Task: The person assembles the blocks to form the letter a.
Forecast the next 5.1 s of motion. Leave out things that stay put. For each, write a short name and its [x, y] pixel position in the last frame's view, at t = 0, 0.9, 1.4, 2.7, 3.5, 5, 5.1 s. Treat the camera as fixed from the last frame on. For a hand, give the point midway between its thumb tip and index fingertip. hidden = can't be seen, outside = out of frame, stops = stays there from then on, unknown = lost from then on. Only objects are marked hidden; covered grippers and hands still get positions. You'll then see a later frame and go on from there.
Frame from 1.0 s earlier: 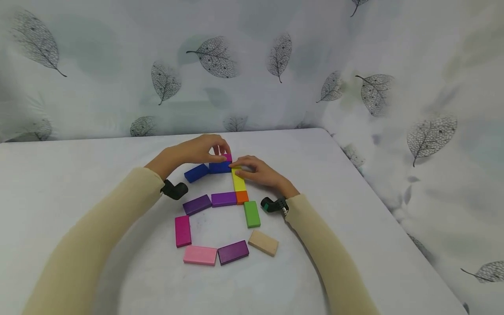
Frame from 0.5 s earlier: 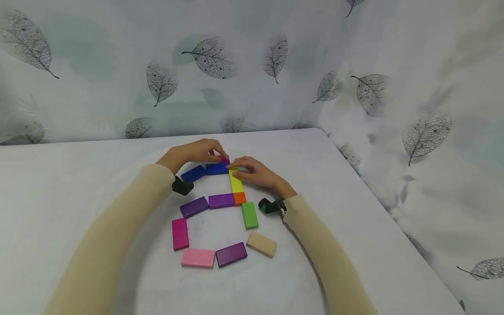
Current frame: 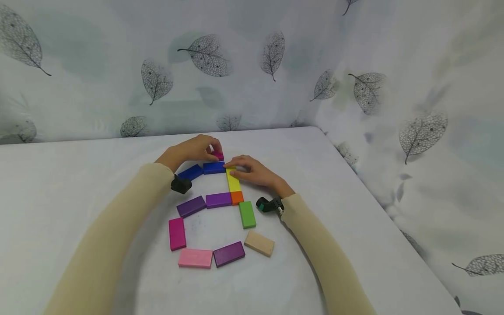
small magenta square block: [218, 156] [216, 153] [210, 155] [225, 180] [234, 207] [244, 235] [246, 237]
left hand: [221, 158] [220, 155] [214, 156] [230, 184] [238, 209] [245, 238] [246, 239]

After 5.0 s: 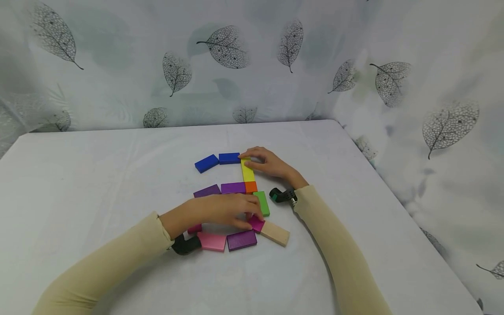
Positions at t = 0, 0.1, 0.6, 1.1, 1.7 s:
left hand: [258, 227] [259, 228] [257, 236] [253, 241] [253, 236]

